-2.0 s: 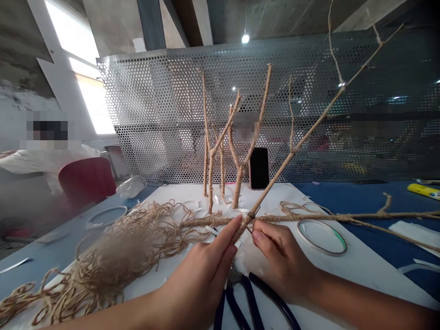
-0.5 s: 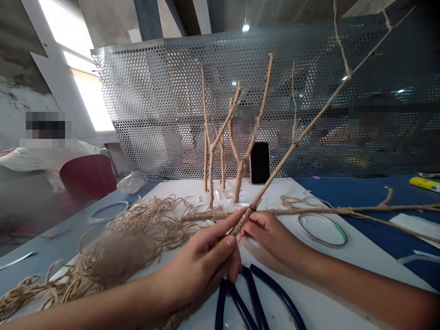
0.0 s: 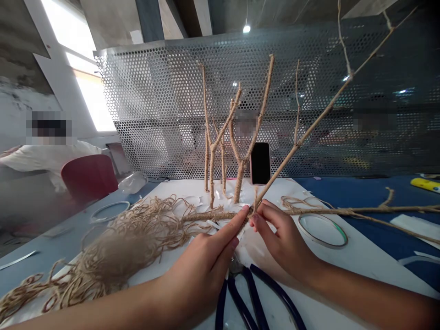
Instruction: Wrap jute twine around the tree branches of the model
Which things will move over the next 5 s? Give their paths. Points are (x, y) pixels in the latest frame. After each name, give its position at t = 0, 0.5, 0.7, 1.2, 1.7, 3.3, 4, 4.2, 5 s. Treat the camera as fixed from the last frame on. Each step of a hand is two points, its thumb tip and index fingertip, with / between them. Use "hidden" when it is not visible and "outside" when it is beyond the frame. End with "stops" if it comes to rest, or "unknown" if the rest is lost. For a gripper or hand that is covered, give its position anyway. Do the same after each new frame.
left hand: (236, 243)/(244, 212) (235, 243)/(246, 210) (236, 243)/(244, 211) (242, 237)/(251, 231) (237, 233)/(248, 218) (237, 245)/(248, 214) (231, 252)/(254, 213) (233, 241)/(242, 207) (240, 230)/(249, 234)
right hand: (254, 217)/(259, 232) (257, 231)/(262, 243) (256, 221)/(267, 242) (249, 218)/(253, 238) (247, 215)/(247, 229) (257, 214)/(256, 232) (254, 233)/(256, 246) (250, 222)/(251, 239) (242, 217)/(244, 235)

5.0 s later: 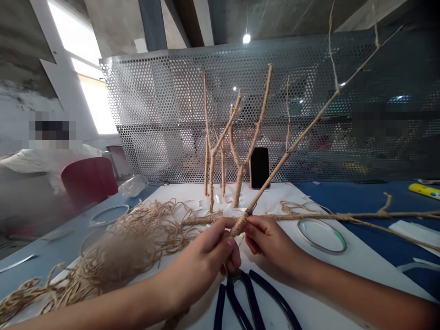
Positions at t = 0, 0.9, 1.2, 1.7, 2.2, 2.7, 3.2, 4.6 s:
long forked branch partly wrapped in twine: (287, 154) (294, 150) (293, 149) (291, 148) (289, 153) (289, 154) (298, 157) (305, 157)
left hand: (239, 235)/(247, 239) (240, 228)/(239, 213) (240, 227)/(239, 213) (238, 221)/(247, 240) (244, 228)/(246, 213) (238, 201)/(241, 216) (253, 233)/(256, 228) (271, 269)/(264, 259)
right hand: (241, 222)/(243, 240) (242, 222)/(250, 242) (256, 221)/(252, 228) (255, 232)/(252, 208) (263, 227)/(244, 209) (263, 228)/(244, 207) (260, 225)/(251, 215) (261, 228)/(256, 237)

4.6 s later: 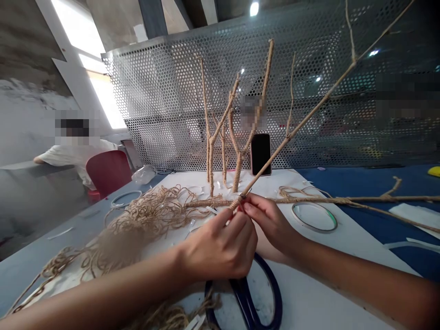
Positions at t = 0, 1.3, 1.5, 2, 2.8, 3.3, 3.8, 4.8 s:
long forked branch partly wrapped in twine: (287, 139) (284, 138) (286, 136) (286, 136) (286, 135) (286, 133) (287, 130) (284, 136)
thin white tape roll with green core: (314, 216) (314, 216) (314, 216) (314, 216) (312, 215) (291, 224) (263, 226) (256, 236)
left hand: (251, 237)/(247, 230) (238, 193)/(237, 213) (232, 196)/(236, 208) (234, 194)/(232, 208) (239, 199)/(235, 211) stops
right hand: (244, 205)/(240, 213) (240, 201)/(238, 209) (239, 202)/(238, 208) (246, 202)/(243, 207) (310, 231)/(309, 229) (303, 241)/(302, 248) (280, 252)/(275, 260) (257, 234)/(242, 229)

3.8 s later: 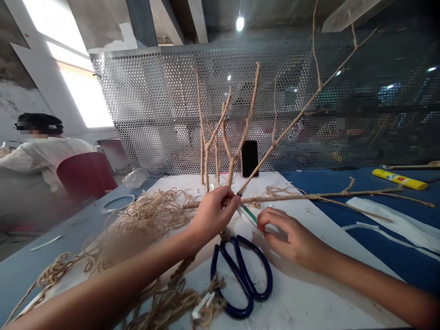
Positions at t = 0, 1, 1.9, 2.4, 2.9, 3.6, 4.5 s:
long forked branch partly wrapped in twine: (274, 145) (272, 149) (271, 152) stops
thin white tape roll with green core: (256, 220) (250, 224) (266, 226) (259, 232) (260, 233) (260, 235) (251, 234)
left hand: (238, 199)/(235, 207) (238, 198)/(237, 207) (241, 197)/(239, 206) (241, 197)/(238, 209) (241, 198)/(239, 208) (248, 214)/(243, 209) (245, 212)/(238, 209)
right hand: (271, 236)/(268, 241) (253, 224)/(242, 221) (260, 205)/(255, 207) (256, 211)/(250, 212) (256, 212)/(249, 213) (251, 216)/(252, 220) (252, 229)/(253, 238)

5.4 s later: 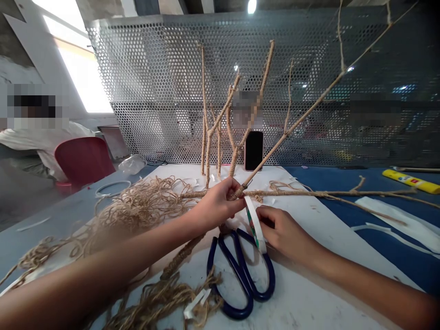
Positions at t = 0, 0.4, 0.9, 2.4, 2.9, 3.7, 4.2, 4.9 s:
thin white tape roll with green core: (255, 225) (239, 221) (253, 219) (263, 213) (263, 216) (260, 209) (265, 205) (262, 205)
left hand: (246, 201)/(239, 198) (247, 202)/(238, 198) (244, 202)/(238, 199) (245, 201)/(241, 200) (241, 200)/(240, 199) (246, 205)/(242, 200) (249, 204)/(244, 201) (248, 207)/(246, 205)
right hand: (253, 221)/(254, 231) (268, 213)/(263, 202) (263, 244)/(263, 189) (259, 210)/(252, 212) (256, 220)/(254, 199) (256, 217)/(258, 231) (261, 210)/(254, 222) (261, 207)/(257, 218)

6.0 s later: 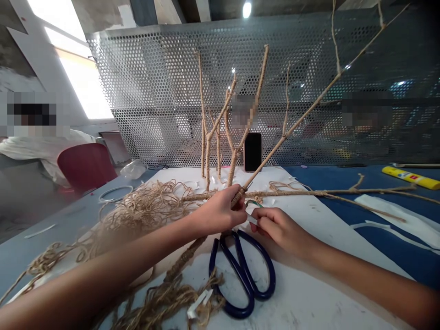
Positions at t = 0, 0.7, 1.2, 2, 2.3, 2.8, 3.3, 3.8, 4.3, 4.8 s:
thin white tape roll with green core: (254, 211) (255, 210) (256, 210) (264, 209) (264, 213) stops
left hand: (243, 214)/(241, 208) (250, 215)/(240, 208) (252, 208)/(248, 214) (255, 208)/(246, 214) (253, 207)/(245, 213) (250, 205)/(244, 211) (251, 205)/(245, 211) (253, 206)/(245, 215) (250, 197)/(249, 201) (238, 184)/(239, 196)
right hand: (257, 221)/(259, 233) (259, 219)/(261, 232) (259, 214)/(259, 226) (258, 205)/(264, 219) (263, 204)/(266, 215) (266, 214)/(259, 213) (263, 207)/(264, 211) (265, 211)/(268, 216) (270, 205)/(274, 211) (269, 206)/(273, 211)

